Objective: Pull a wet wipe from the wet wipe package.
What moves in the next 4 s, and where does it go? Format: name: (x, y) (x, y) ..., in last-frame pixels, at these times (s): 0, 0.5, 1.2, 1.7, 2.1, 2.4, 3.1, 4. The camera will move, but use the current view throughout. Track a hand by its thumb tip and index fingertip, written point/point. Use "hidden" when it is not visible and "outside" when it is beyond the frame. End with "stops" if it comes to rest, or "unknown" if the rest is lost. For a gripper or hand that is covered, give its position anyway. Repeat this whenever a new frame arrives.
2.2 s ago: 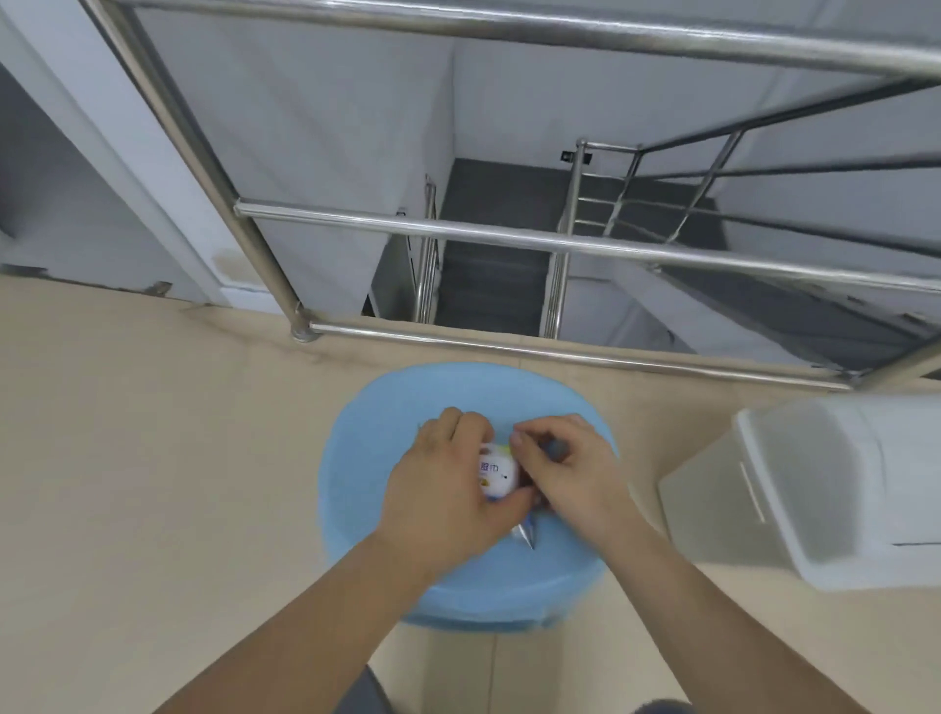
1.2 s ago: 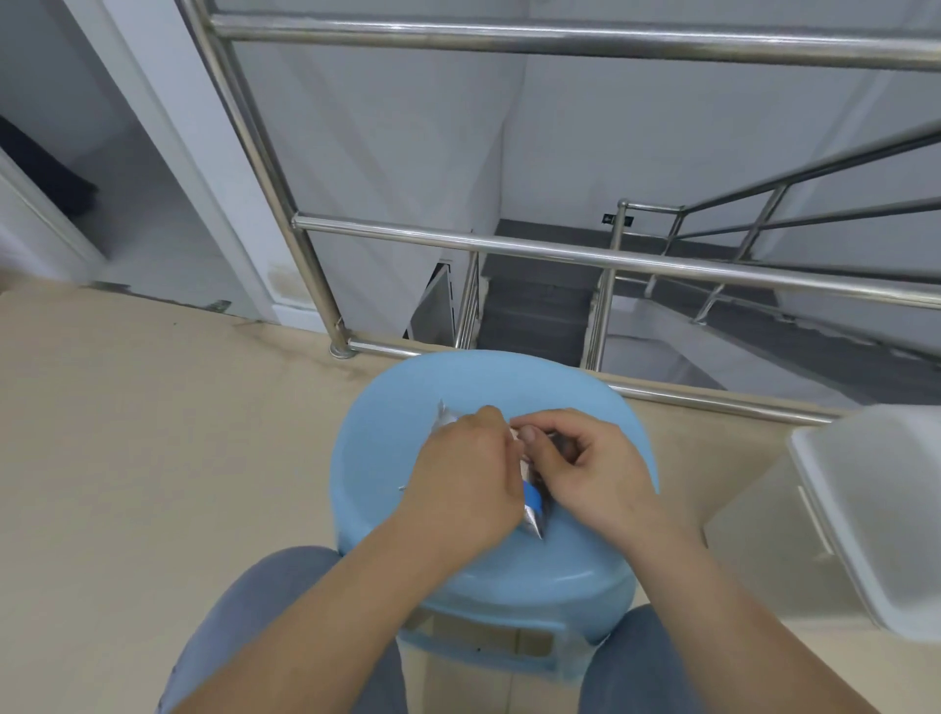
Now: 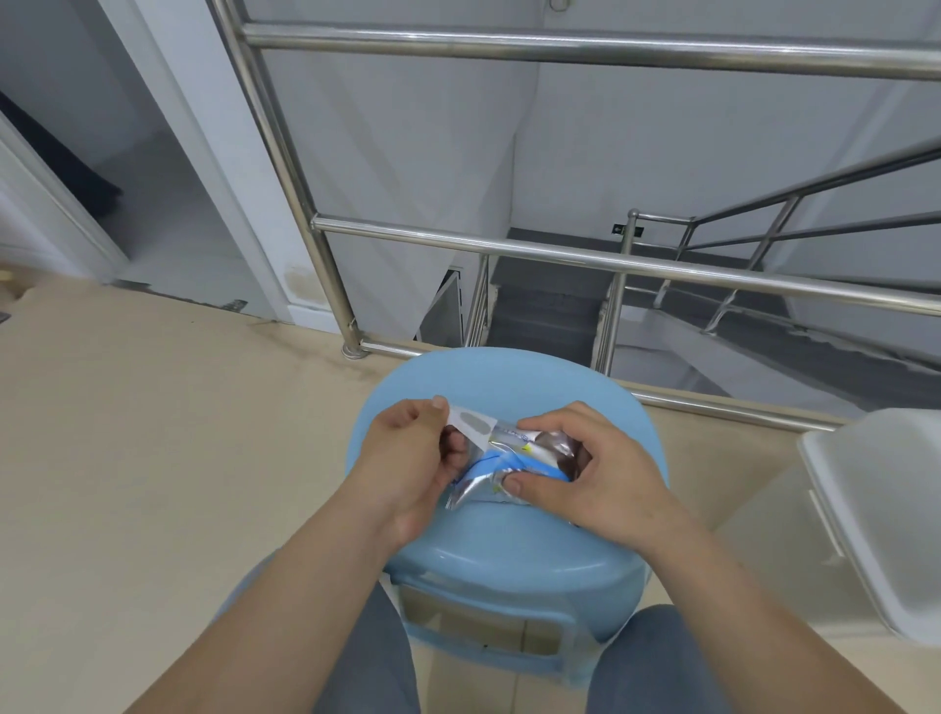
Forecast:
blue and silver wet wipe package: (507, 465) (513, 463) (531, 455) (539, 458) (539, 462) (543, 462) (531, 467) (516, 472)
left hand: (443, 402)/(456, 418) (414, 409)/(414, 400) (505, 434)/(504, 446) (508, 452)/(504, 445) (512, 438)/(526, 436) (513, 442)/(533, 421) (497, 440)/(525, 418) (532, 434)/(515, 413)
right hand: (506, 485)/(519, 434) (506, 487)/(523, 436) (505, 497)/(527, 423) (503, 499)/(516, 426) (505, 493)/(520, 434) (504, 494)/(519, 430) (501, 493)/(517, 425) (499, 492)/(531, 452)

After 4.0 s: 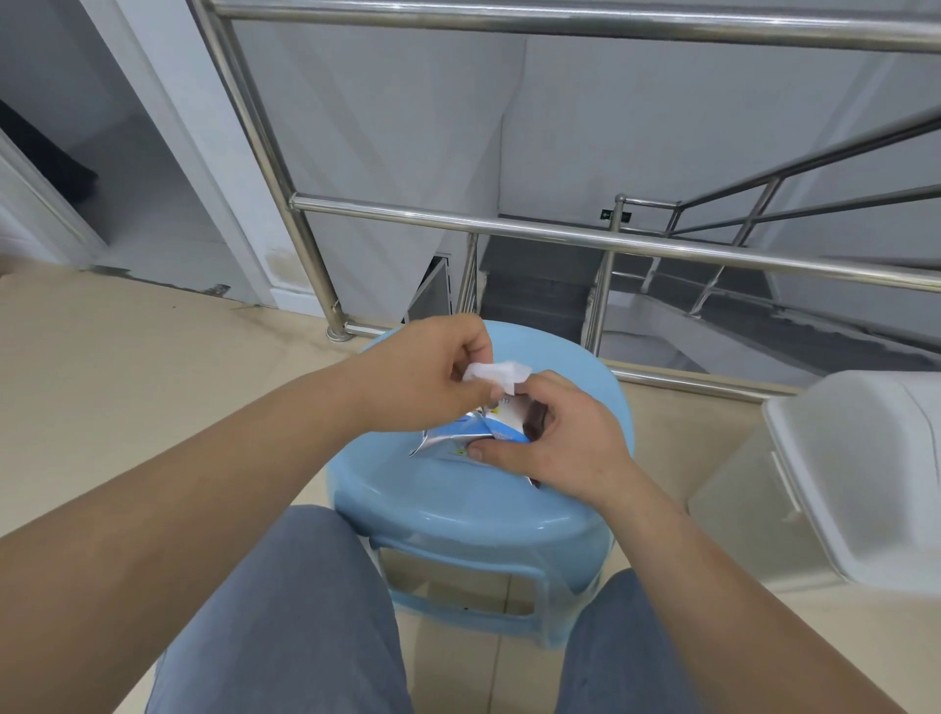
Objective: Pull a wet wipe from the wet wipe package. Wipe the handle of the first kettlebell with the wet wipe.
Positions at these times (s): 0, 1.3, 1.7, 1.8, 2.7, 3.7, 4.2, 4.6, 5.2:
blue and silver wet wipe package: (482, 428) (473, 427) (464, 421) (464, 421) (464, 421) (464, 421) (464, 421) (464, 421) hidden
white wet wipe: (497, 375) (474, 270) (468, 360) (484, 368) (547, 399) (613, 394) hidden hidden hidden
left hand: (498, 393)/(481, 373) (489, 230)/(478, 235) (466, 293)/(468, 307) (498, 303)/(487, 304) (524, 388)/(526, 398) (621, 343)/(612, 357) unknown
right hand: (467, 449)/(498, 411) (473, 422)/(498, 411) (538, 389)/(536, 381) (542, 376)/(531, 393) (537, 396)/(531, 390) (654, 314)/(610, 358) unknown

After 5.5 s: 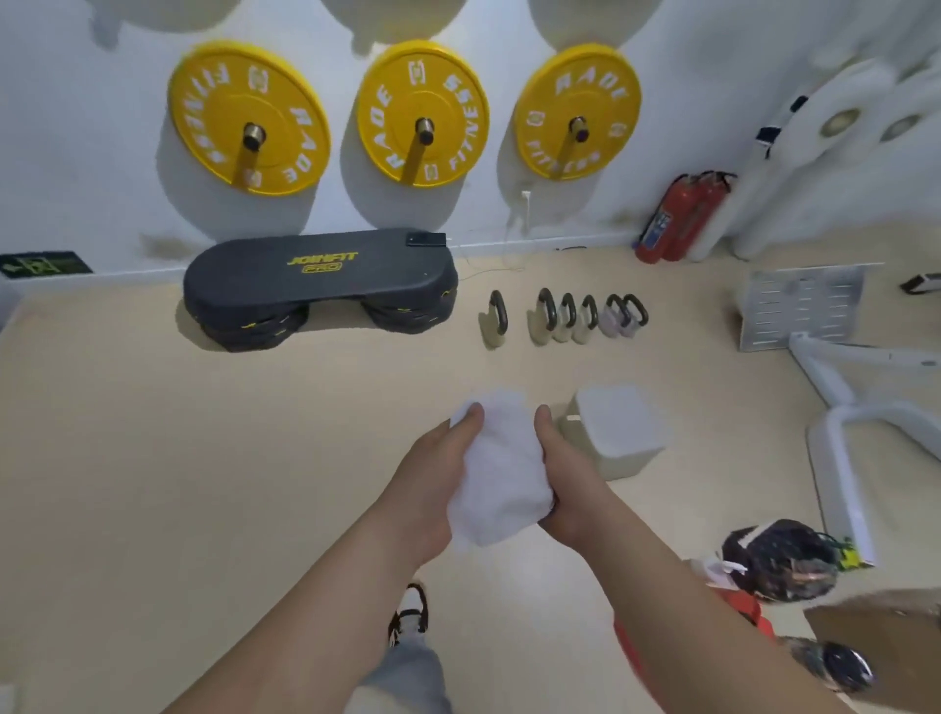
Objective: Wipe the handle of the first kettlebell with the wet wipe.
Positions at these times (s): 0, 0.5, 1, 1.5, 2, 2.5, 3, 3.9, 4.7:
white wet wipe: (500, 468) (644, 300) (642, 220) (602, 173) (580, 229) (546, 292) (518, 319) (497, 313) (499, 291)
left hand: (475, 407)/(493, 414) (639, 264)/(647, 272) (631, 198)/(642, 197) (596, 159)/(600, 163) (570, 217)/(573, 222) (539, 277)/(542, 282) (512, 302)/(512, 309) (493, 310)/(494, 309) (507, 293)/(494, 290)
right hand: (542, 407)/(505, 435) (674, 273)/(656, 294) (662, 202)/(658, 199) (617, 157)/(617, 166) (574, 215)/(578, 228) (539, 271)/(543, 275) (530, 285)/(533, 290) (506, 287)/(500, 286) (502, 288)/(501, 288)

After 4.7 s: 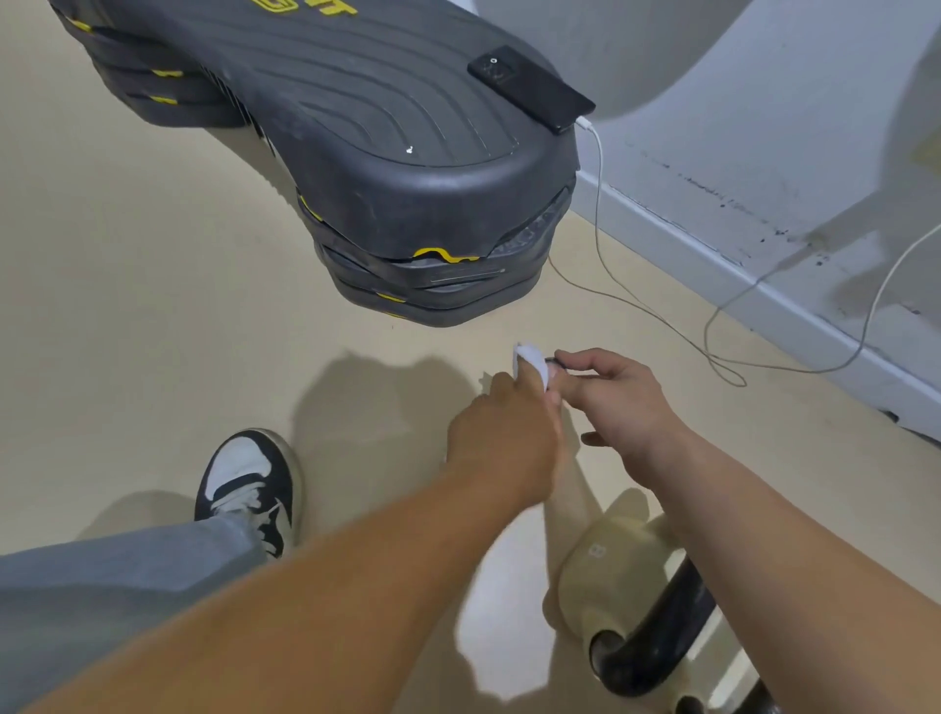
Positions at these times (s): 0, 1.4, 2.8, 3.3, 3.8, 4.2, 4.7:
white wet wipe: (529, 365) (512, 412) (531, 407) (568, 374) (533, 416) (586, 374) (515, 410)
beige kettlebell with black handle: hidden (531, 394) (524, 446) (513, 474) (541, 390) (516, 468) (535, 408)
left hand: (549, 395)/(525, 347) (511, 425)/(502, 436) (518, 431)/(531, 387) (550, 395)/(544, 364) (521, 449)/(508, 387) (553, 387)/(561, 372) (523, 443)/(511, 381)
right hand: (550, 367)/(551, 364) (557, 361)/(539, 372) (574, 375)/(570, 369) (573, 370)/(556, 388) (571, 376)/(545, 388) (598, 360)/(552, 370) (579, 363)/(555, 366)

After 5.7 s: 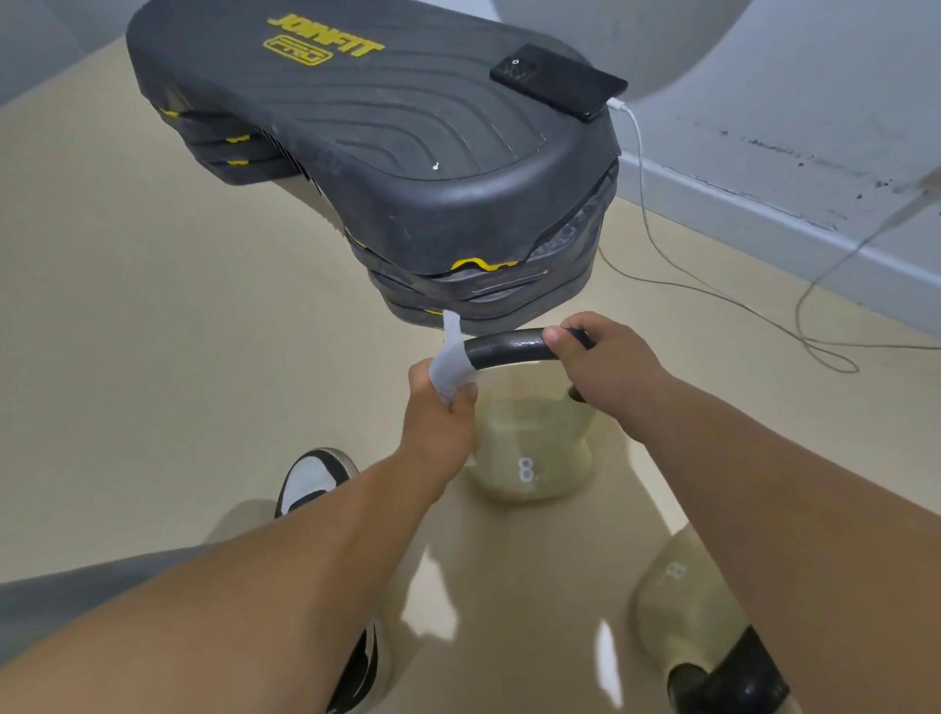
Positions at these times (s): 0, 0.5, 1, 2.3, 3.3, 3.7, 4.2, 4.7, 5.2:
white wet wipe: (450, 364) (575, 356) (573, 415) (558, 416) (635, 376) (636, 374) (530, 434) (605, 401) (531, 584)
beige kettlebell with black handle: (526, 415) (532, 436) (542, 463) (575, 428) (552, 446) (558, 470) (568, 428) (538, 465) (541, 445)
left hand: (466, 382)/(452, 362) (548, 368)/(553, 342) (609, 404)/(593, 419) (556, 451)/(549, 393) (637, 396)/(636, 406) (615, 383)/(614, 374) (574, 483)/(518, 406) (620, 365)/(609, 377) (508, 566)/(514, 599)
right hand: (549, 326)/(553, 344) (570, 345)/(556, 354) (581, 360)/(581, 348) (600, 358)/(580, 334) (667, 368)/(643, 375) (651, 365)/(629, 371) (597, 363)/(581, 364) (635, 351)/(605, 374) (646, 459)/(640, 469)

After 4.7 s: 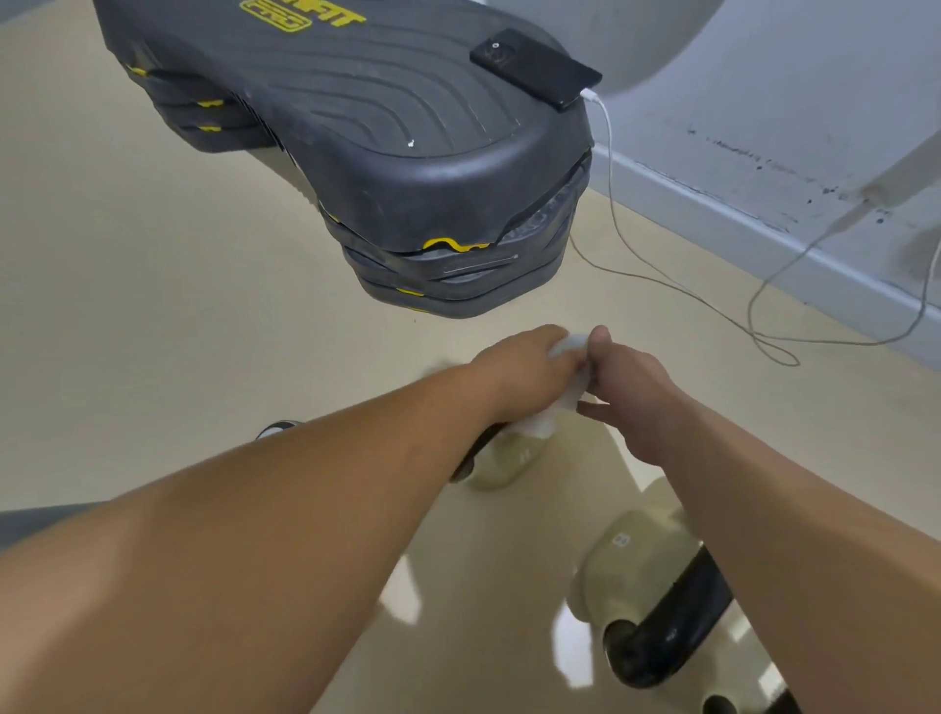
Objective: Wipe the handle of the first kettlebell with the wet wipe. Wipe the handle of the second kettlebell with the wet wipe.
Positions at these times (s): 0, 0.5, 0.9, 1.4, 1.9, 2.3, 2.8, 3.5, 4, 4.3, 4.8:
white wet wipe: (563, 380) (484, 549) (551, 585) (619, 588) (749, 622) (783, 566) (725, 678) (732, 618) (710, 578) (725, 607) (722, 613)
beige kettlebell with black handle: (500, 442) (502, 420) stops
left hand: (578, 345)/(569, 358) (462, 532)/(467, 563) (526, 520)/(561, 541) (598, 546)/(613, 572) (745, 636)/(803, 642) (765, 579)/(854, 615) (695, 642)/(683, 559) (737, 524)/(710, 535) (732, 607)/(687, 549) (709, 506)/(698, 544) (764, 542)/(740, 579)
right hand: (593, 333)/(565, 355) (595, 432)/(588, 441) (653, 503)/(648, 523) (730, 554)/(737, 577) (745, 526)/(752, 569) (781, 484)/(743, 555) (731, 604)/(741, 591) (742, 504)/(747, 499) (733, 488)/(731, 482) (728, 489)/(731, 484) (726, 482)/(728, 479)

